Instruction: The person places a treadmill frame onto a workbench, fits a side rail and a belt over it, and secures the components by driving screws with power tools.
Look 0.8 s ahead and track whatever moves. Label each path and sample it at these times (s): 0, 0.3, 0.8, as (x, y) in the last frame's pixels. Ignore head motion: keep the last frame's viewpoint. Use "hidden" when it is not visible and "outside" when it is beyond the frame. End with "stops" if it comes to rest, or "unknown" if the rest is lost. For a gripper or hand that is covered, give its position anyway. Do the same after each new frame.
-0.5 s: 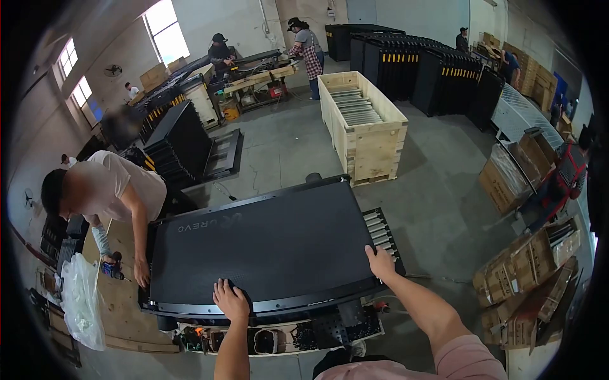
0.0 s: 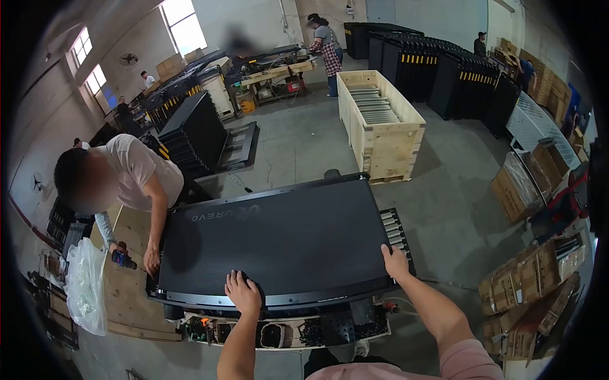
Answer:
black treadmill deck with belt: (274, 244) (257, 254) (248, 257)

